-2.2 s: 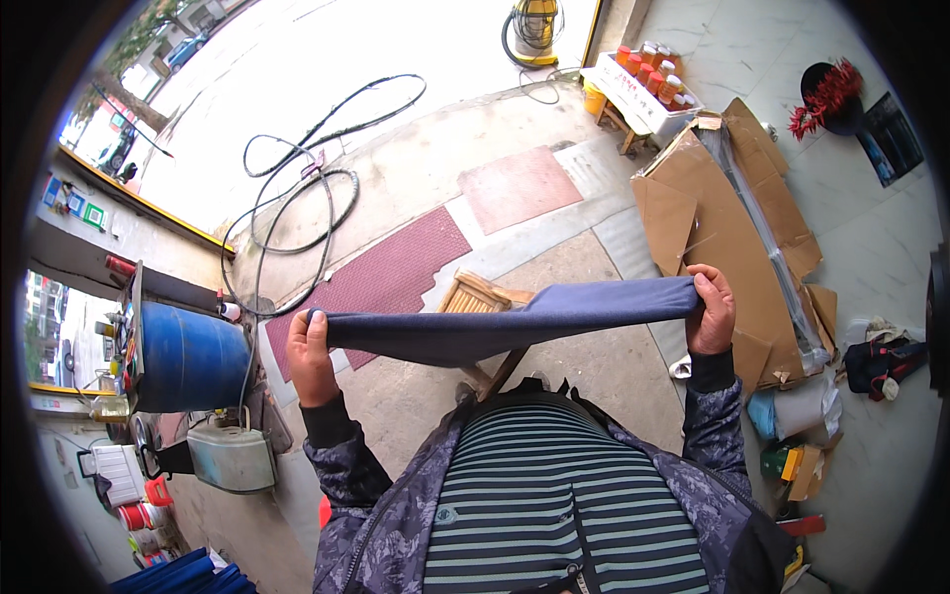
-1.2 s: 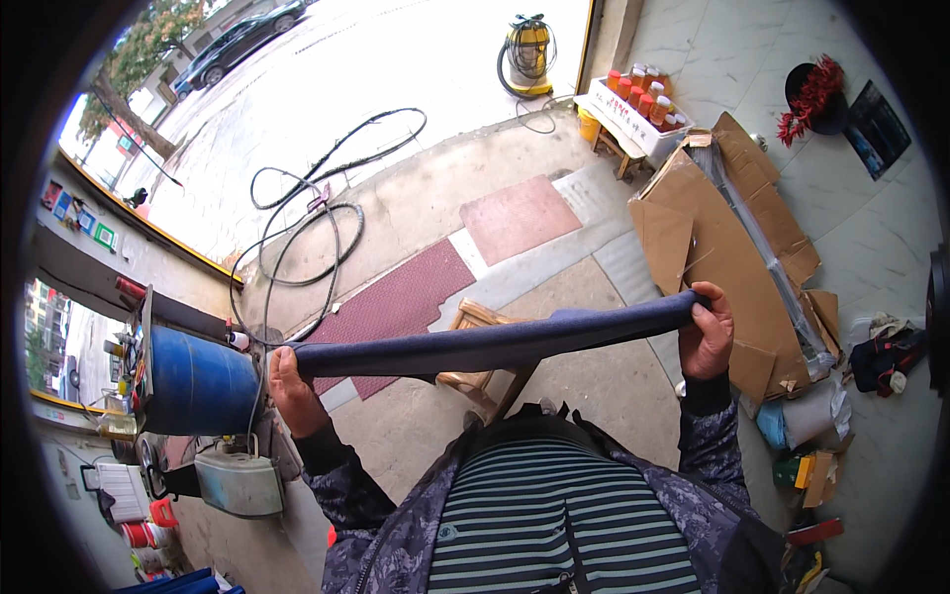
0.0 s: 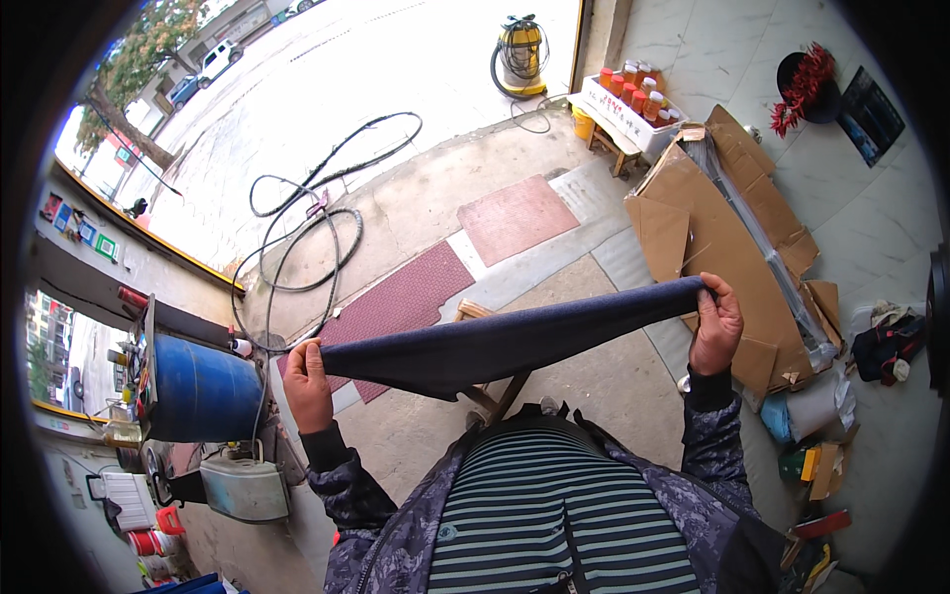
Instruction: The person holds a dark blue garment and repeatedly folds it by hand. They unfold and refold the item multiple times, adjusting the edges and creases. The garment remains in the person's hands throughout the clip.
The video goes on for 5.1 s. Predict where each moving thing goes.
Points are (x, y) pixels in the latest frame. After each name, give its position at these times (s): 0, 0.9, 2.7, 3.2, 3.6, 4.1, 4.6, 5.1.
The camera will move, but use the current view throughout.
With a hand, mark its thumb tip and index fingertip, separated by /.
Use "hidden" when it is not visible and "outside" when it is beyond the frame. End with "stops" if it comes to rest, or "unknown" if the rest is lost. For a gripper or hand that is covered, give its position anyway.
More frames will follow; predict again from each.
dark blue cloth: (505, 345) (510, 345) (488, 330) (513, 365) (507, 344) (509, 369) (515, 451) (516, 438)
left hand: (311, 346)/(318, 342) (313, 350)/(315, 328) (348, 303)/(354, 304) (501, 334)/(503, 330) (520, 351)/(504, 323) (490, 397)/(493, 369) outside/(449, 592) (435, 593)/(439, 578)
right hand: (704, 292)/(704, 273) (713, 291)/(714, 282) (630, 263)/(629, 267) (522, 330)/(519, 328) (523, 355)/(505, 337) (521, 402)/(496, 334) (547, 444)/(530, 417) (550, 445)/(538, 412)

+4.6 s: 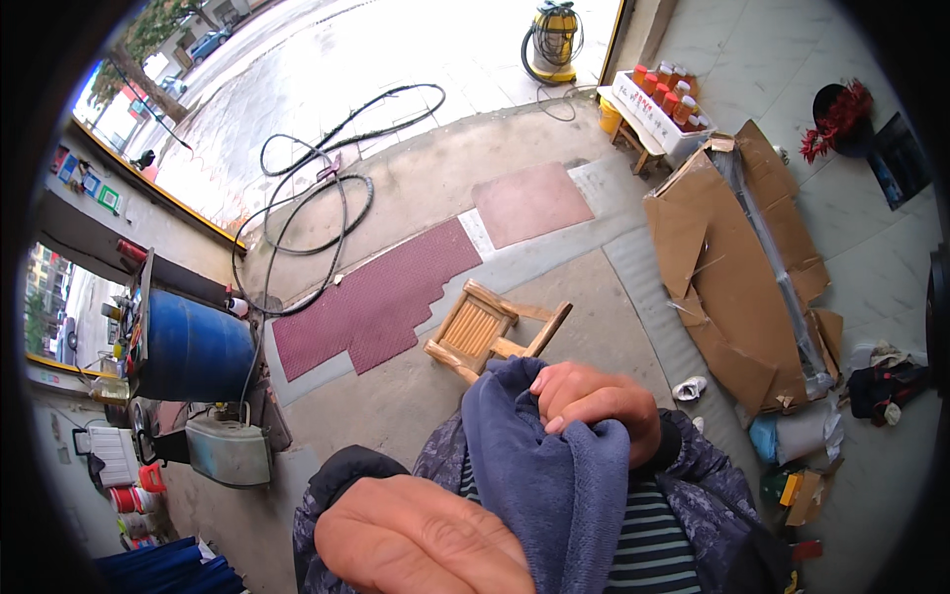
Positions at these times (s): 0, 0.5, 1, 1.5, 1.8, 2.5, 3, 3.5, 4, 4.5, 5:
dark blue cloth: (546, 472) (546, 455) (549, 443) (508, 416) (541, 427) (506, 388) (522, 359) (510, 366) (535, 396) (496, 394) (500, 394)
left hand: outside outside outside/(476, 588) (436, 582)/(460, 553) (458, 577)/(454, 569) (412, 368)/(420, 347) (433, 336)/(464, 309) (429, 320)/(462, 324) (517, 399)/(522, 400) (431, 391)/(474, 385) (382, 403)/(434, 387)
right hand: (568, 457)/(554, 428) (570, 459)/(564, 425) (578, 458)/(572, 422) (564, 451)/(559, 417) (566, 453)/(553, 412) (560, 396)/(557, 367) (569, 372)/(564, 347) (556, 388)/(556, 366) (538, 435)/(542, 400) (529, 441)/(519, 422) (577, 421)/(592, 415)

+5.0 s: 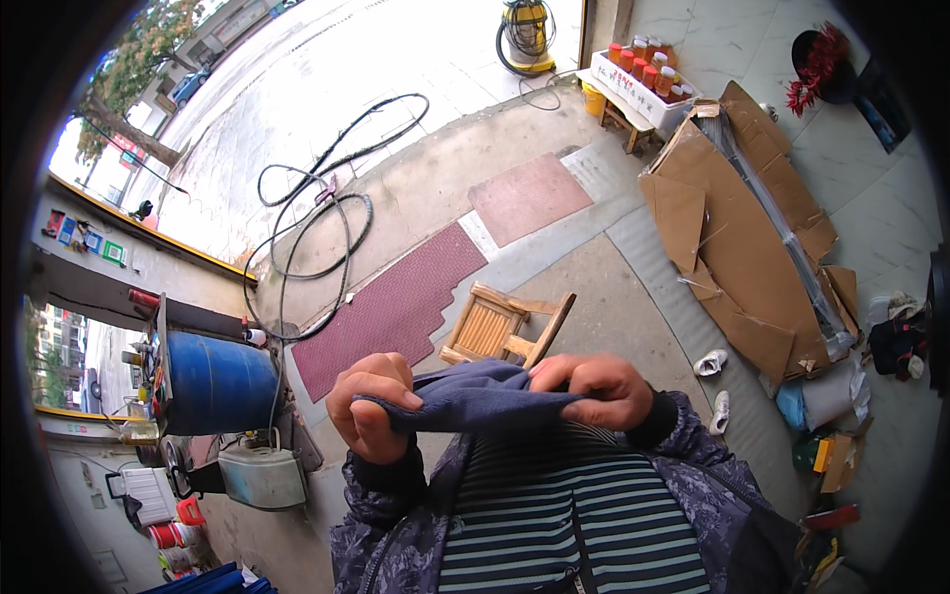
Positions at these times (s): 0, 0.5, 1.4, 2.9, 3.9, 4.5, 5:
dark blue cloth: (475, 398) (476, 408) (506, 383) (547, 339) (554, 337) stops
left hand: (354, 417)/(410, 398) (367, 441)/(414, 411) (435, 446)/(437, 410) (473, 383)/(472, 366) (481, 384)/(489, 369) (476, 376)/(480, 357) (477, 371)/(469, 352)
right hand: (564, 417)/(580, 409) (555, 452)/(558, 427) (579, 353)/(593, 344) (623, 316)/(648, 325) (646, 299)/(662, 315) (647, 306)/(663, 320) (643, 314)/(659, 325)

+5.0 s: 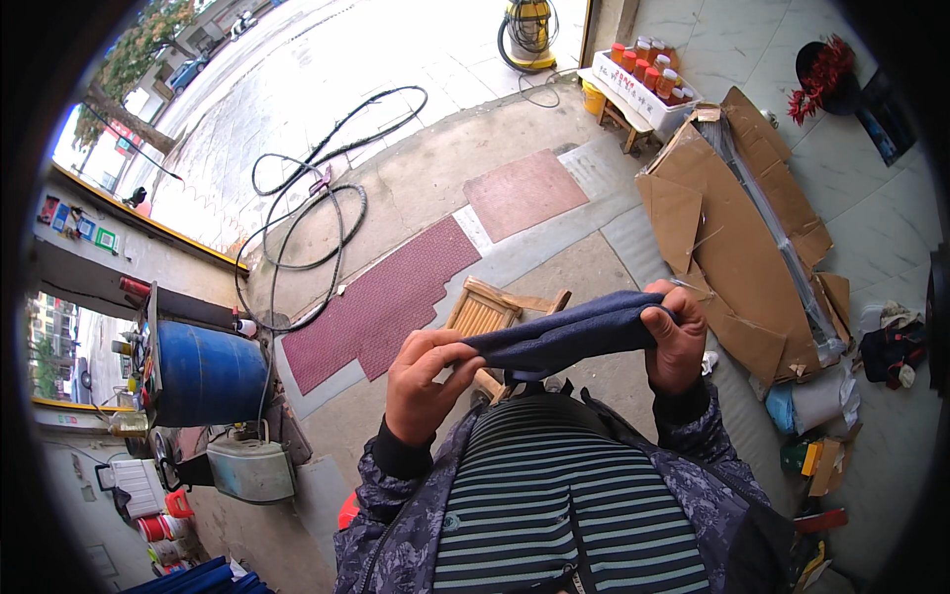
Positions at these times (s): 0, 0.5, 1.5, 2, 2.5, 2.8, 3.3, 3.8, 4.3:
dark blue cloth: (561, 339) (567, 339) (566, 338) (508, 336) (491, 333) (481, 339) (460, 348) (487, 326) (423, 394)
left hand: (477, 367)/(470, 347) (507, 379)/(491, 341) (493, 342)/(491, 329) (420, 333)/(412, 321) (383, 333)/(374, 326) (348, 335)/(336, 327) (370, 357)/(357, 354) (448, 349)/(441, 336) (514, 373)/(503, 357)
right hand: (647, 314)/(661, 326) (627, 324)/(647, 334) (634, 328)/(659, 336) (615, 335)/(639, 324) (596, 330)/(616, 324) (581, 333)/(609, 325) (570, 314)/(564, 299) (542, 306)/(545, 289) (499, 398)/(504, 362)

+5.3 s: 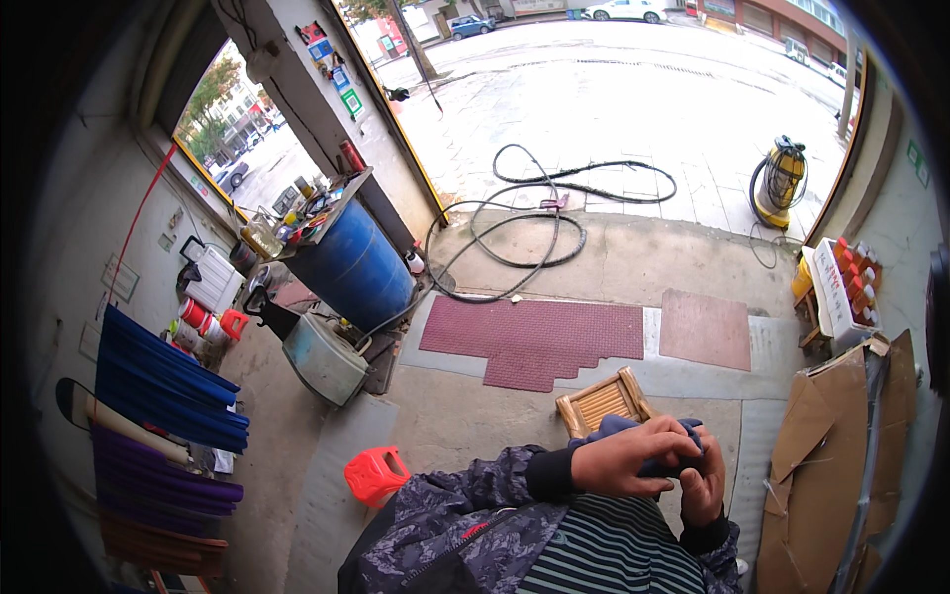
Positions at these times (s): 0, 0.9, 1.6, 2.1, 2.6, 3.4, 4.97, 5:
dark blue cloth: (653, 440) (625, 423) (689, 438) (697, 437) (698, 438) (701, 437) (589, 446) (581, 450)
left hand: (667, 487)/(697, 454) (671, 465)/(707, 431) (665, 448)/(692, 432) (678, 445)/(694, 432) (673, 451)/(689, 438) (671, 467)/(696, 453) (433, 451)/(433, 444) (416, 451)/(414, 445)
right hand: (686, 474)/(683, 450) (699, 440)/(681, 442) (709, 441)/(690, 440) (679, 457)/(687, 445) (663, 465)/(686, 449) (680, 460)/(693, 451) (733, 419)/(735, 413) (737, 420)/(740, 414)

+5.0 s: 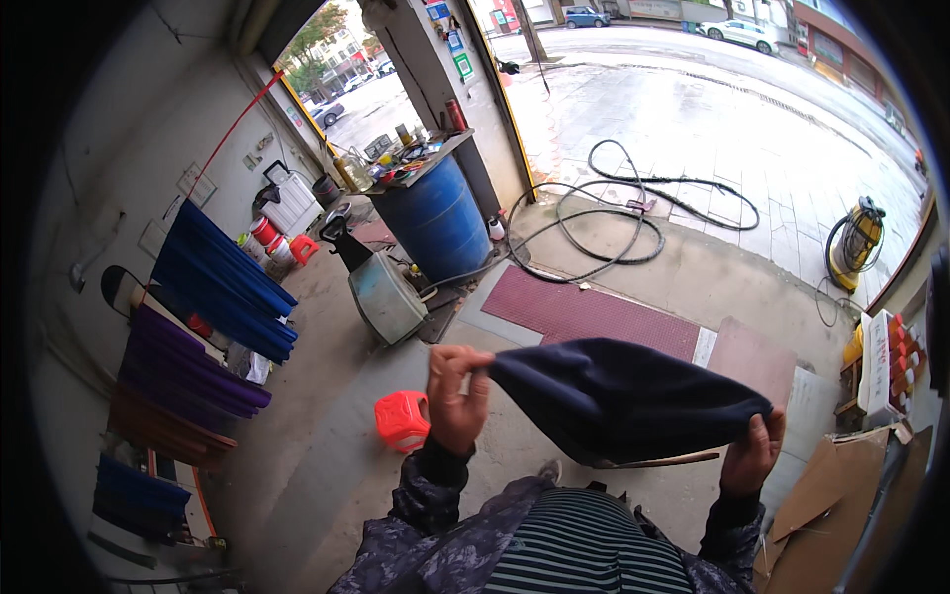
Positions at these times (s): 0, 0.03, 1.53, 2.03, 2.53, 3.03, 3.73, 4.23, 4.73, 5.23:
dark blue cloth: (623, 398) (616, 399) (497, 514) (518, 527) (514, 514) (510, 516) (525, 527) (511, 519) (507, 519) (521, 539)
left hand: (485, 367)/(487, 357) (469, 364)/(469, 355) (332, 445)/(328, 439) (341, 447)/(341, 441) (340, 448)/(340, 441) (338, 441)/(345, 433) (349, 442)/(354, 442) (346, 445)/(336, 435) (330, 438)/(319, 426) (317, 442)/(304, 429)
right hand: (755, 421)/(758, 416) (759, 424)/(763, 419) (740, 488)/(744, 483) (745, 497)/(746, 491) (726, 481)/(722, 481) (734, 492)/(733, 489) (734, 505)/(743, 494) (736, 507)/(746, 493) (743, 501)/(751, 495) (768, 509)/(772, 508)

